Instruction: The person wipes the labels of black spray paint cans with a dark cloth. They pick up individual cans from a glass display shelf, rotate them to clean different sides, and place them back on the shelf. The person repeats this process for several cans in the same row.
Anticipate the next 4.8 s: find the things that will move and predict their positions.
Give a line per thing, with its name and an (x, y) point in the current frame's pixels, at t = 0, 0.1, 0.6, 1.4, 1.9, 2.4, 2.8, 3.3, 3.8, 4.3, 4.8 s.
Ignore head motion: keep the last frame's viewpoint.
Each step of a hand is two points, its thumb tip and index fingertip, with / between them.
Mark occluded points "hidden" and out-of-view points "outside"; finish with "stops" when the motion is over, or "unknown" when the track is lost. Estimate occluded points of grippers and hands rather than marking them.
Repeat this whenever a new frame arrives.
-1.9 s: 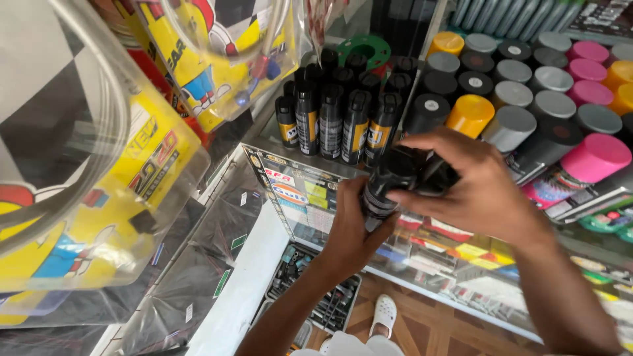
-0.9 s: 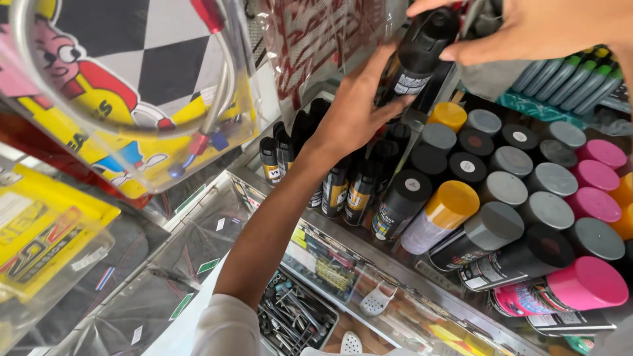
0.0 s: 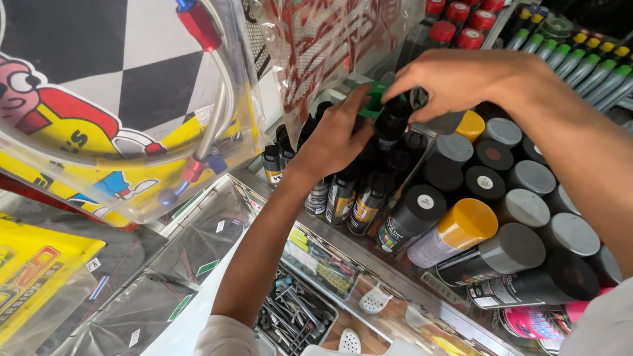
black and yellow spray can: (392, 124) (389, 128) (383, 141) (386, 161) hidden hidden hidden hidden hidden hidden hidden
black and yellow spray can: (369, 204) (369, 204) (369, 204) (369, 204) (361, 207) (357, 227) outside outside outside outside outside
dark cloth: (442, 119) (438, 124) (432, 135) hidden hidden hidden hidden outside outside outside outside
left hand: (367, 128)/(371, 88) (361, 126)/(370, 89) (356, 131)/(368, 100) (367, 189)/(373, 158) (310, 300)/(315, 278) outside/(269, 349) outside outside outside outside outside
right hand: (422, 120)/(391, 100) (418, 126)/(389, 109) (401, 148)/(386, 128) (396, 175)/(388, 151) (367, 218)/(382, 182) (359, 272)/(378, 229) outside outside outside outside outside

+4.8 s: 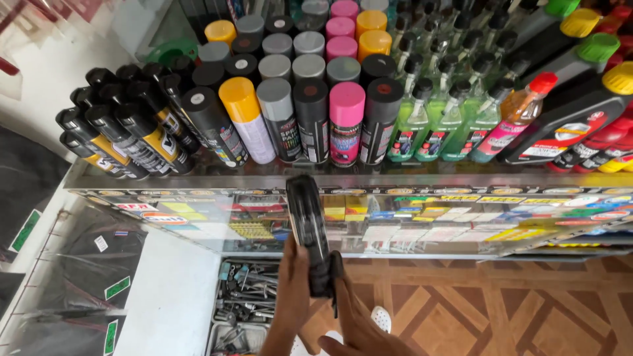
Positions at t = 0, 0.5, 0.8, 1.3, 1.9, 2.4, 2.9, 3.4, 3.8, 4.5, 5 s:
black and yellow spray can: (310, 233) (308, 233) (314, 223) (327, 227) (303, 222) (300, 225) (313, 232) (324, 232) (326, 236) (311, 227) (312, 225)
dark cloth: (333, 272) (336, 268) (339, 236) (346, 226) (329, 261) (326, 254) (330, 235) (343, 225) (345, 221) (330, 241) (329, 222)
left hand: (309, 251)/(307, 230) (317, 255)/(308, 232) (315, 249)/(310, 222) (324, 248)/(316, 221) (295, 242)/(294, 221) (304, 246)/(298, 224) (313, 252)/(306, 232) (317, 251)/(317, 226) (327, 262)/(324, 236) (298, 249)/(307, 230) (303, 247)/(307, 226)
right hand: (321, 332)/(331, 266) (326, 329)/(336, 259) (327, 304)/(333, 238) (329, 295)/(336, 230) (318, 328)/(324, 261) (317, 321)/(322, 257) (322, 308)/(327, 243) (326, 298)/(333, 237) (331, 292)/(336, 228) (321, 315)/(326, 253) (319, 298)/(320, 232)

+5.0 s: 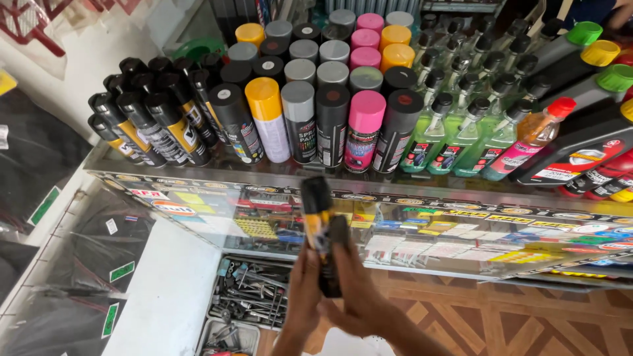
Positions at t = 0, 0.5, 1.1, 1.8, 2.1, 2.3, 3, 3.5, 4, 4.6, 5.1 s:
black and yellow spray can: (321, 234) (338, 231) (320, 234) (289, 231) (296, 232) (298, 233) (293, 246) (297, 236) (354, 297) (340, 307) (313, 292)
dark cloth: (338, 232) (357, 211) (338, 230) (335, 292) (353, 283) (345, 293) (344, 291) (355, 269) (336, 256) (344, 266) (331, 252)
left hand: (310, 255)/(315, 235) (332, 256)/(339, 232) (311, 249)/(315, 228) (315, 238)/(305, 229) (326, 244)/(311, 233) (327, 247)/(313, 233) (324, 255)/(306, 242) (322, 260)/(310, 241) (352, 323)/(371, 296) (348, 338)/(356, 310) (325, 315)/(325, 292)
right hand: (322, 306)/(329, 241) (337, 285)/(343, 219) (325, 305)/(333, 241) (338, 323)/(321, 263) (379, 308)/(336, 274) (373, 316)/(327, 278) (373, 311)/(328, 279) (370, 276)/(363, 258) (358, 287)/(344, 232) (347, 305)/(341, 266) (317, 289)/(321, 250)

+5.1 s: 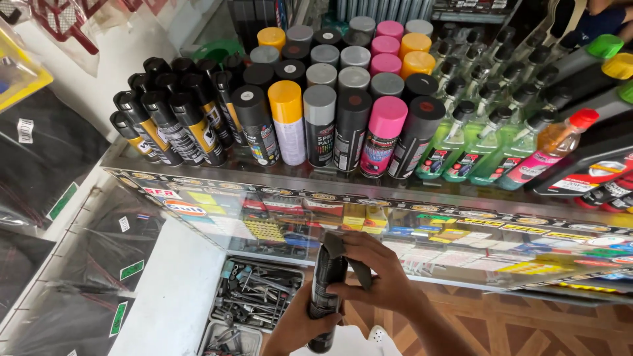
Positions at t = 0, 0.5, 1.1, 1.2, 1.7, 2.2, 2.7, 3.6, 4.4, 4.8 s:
black and yellow spray can: (326, 295) (300, 279) (240, 317) (233, 310) (224, 229) (237, 201) (203, 204) (197, 138) (218, 130) (218, 129)
dark cloth: (346, 254) (325, 246) (250, 263) (251, 255) (272, 215) (273, 189) (230, 178) hidden hidden hidden
left hand: (336, 318)/(336, 294) (312, 304)/(314, 278) (255, 345)/(268, 316) (248, 333)/(261, 305) (242, 259)/(236, 229) (252, 230)/(235, 196) (227, 226)/(204, 200) (218, 154)/(187, 134) (239, 163)/(221, 156) (241, 166)/(223, 159)
right hand: (332, 291)/(337, 252) (310, 283)/(317, 243) (253, 319)/(250, 269) (250, 308)/(250, 261) (270, 227)/(274, 209) (262, 209)/(251, 162) (213, 211)/(195, 165) (211, 118)/(176, 101) (222, 112)/(198, 96) (214, 107)/(195, 93)

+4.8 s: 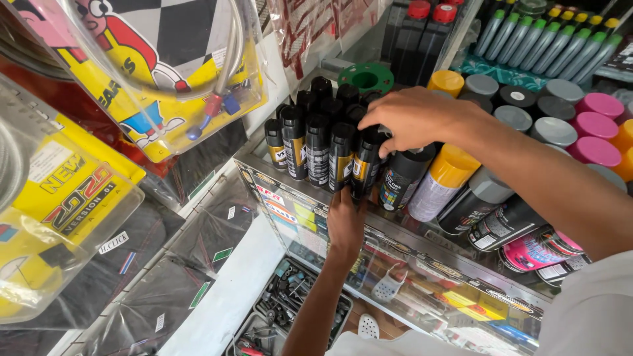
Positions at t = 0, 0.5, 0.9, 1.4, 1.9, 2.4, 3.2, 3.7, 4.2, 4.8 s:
black and yellow spray can: hidden (384, 125) (394, 140) (409, 89) (425, 238) (345, 326) (446, 303) (503, 332) outside outside
dark cloth: hidden hidden hidden (448, 37) (512, 216) (397, 335) hidden hidden (566, 318) (510, 303)
left hand: (367, 202)/(351, 190) (367, 202)/(353, 194) (370, 206)/(355, 195) (357, 223)/(352, 216) (362, 309)/(348, 274) outside/(356, 329) (436, 329)/(429, 299) (496, 347)/(475, 313) outside/(523, 346) outside/(453, 327)
right hand: (384, 152)/(366, 130) (392, 136)/(377, 111) (402, 141)/(389, 114) (435, 79)/(419, 36) (486, 252)/(438, 190) outside/(383, 295) outside/(477, 349) outside/(528, 355) outside/(574, 334) outside/(503, 315)

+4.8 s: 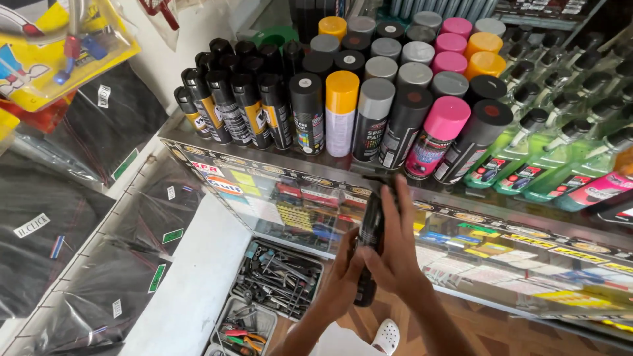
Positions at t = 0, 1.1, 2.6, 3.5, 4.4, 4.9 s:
black and yellow spray can: (369, 249) (353, 233) (363, 247) (343, 231) (336, 236) (331, 232)
left hand: (358, 249)/(360, 226) (337, 234)/(338, 218) (352, 244)/(354, 231) (327, 231)/(337, 222) (324, 229)/(333, 218) (318, 228)/(337, 224)
right hand: (361, 248)/(378, 194) (345, 301)/(352, 255) (357, 246)/(368, 197) (338, 302)/(338, 252) (340, 319)/(341, 268) (334, 314)/(333, 263)

